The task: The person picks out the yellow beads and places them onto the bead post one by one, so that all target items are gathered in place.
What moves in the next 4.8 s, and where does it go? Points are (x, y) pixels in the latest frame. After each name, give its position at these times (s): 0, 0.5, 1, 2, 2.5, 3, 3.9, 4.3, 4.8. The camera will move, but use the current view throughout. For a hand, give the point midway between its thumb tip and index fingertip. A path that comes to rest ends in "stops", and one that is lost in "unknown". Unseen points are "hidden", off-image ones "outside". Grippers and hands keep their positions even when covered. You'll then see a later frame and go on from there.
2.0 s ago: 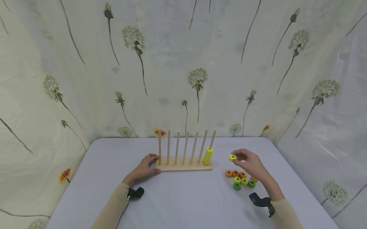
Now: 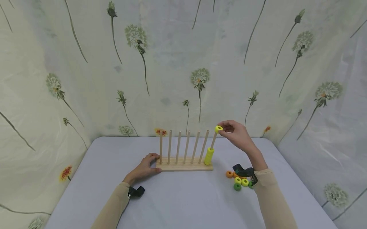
yellow bead: (218, 129) (217, 130) (216, 131) (211, 148) stops
right hand: (224, 128) (223, 129) (222, 130) (221, 131) (223, 133) (231, 141) (246, 165) (251, 172) (251, 176)

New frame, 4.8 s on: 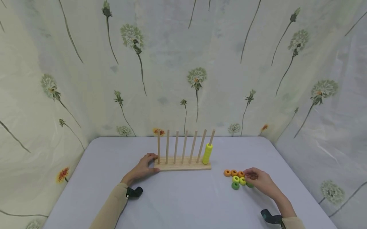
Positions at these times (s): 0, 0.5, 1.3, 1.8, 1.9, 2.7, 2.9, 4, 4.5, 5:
yellow bead: (243, 181) (243, 181) (242, 181) (243, 181) (244, 181) (243, 174) (242, 173) (230, 154) (227, 142) (224, 134)
right hand: (249, 174) (247, 176) (246, 179) (247, 179) (247, 178) (247, 172) (246, 170) (234, 153) (231, 142) (227, 134)

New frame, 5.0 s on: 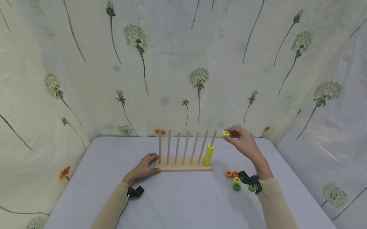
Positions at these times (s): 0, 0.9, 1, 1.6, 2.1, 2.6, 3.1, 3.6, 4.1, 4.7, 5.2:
yellow bead: (225, 134) (218, 129) (218, 129) (216, 131) (212, 144) stops
right hand: (229, 134) (223, 128) (223, 128) (221, 130) (220, 132) (222, 134) (226, 141) (233, 151) (239, 162) (244, 173) (243, 176)

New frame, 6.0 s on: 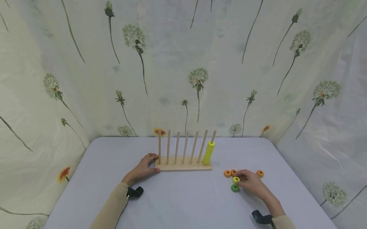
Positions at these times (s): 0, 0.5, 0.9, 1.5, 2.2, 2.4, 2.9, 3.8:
yellow bead: (236, 180) (237, 179) (237, 177) (235, 167) (230, 150) (228, 145) (226, 136) (219, 128)
right hand: (240, 177) (241, 176) (241, 174) (240, 165) (235, 148) (233, 144) (230, 135) (223, 128)

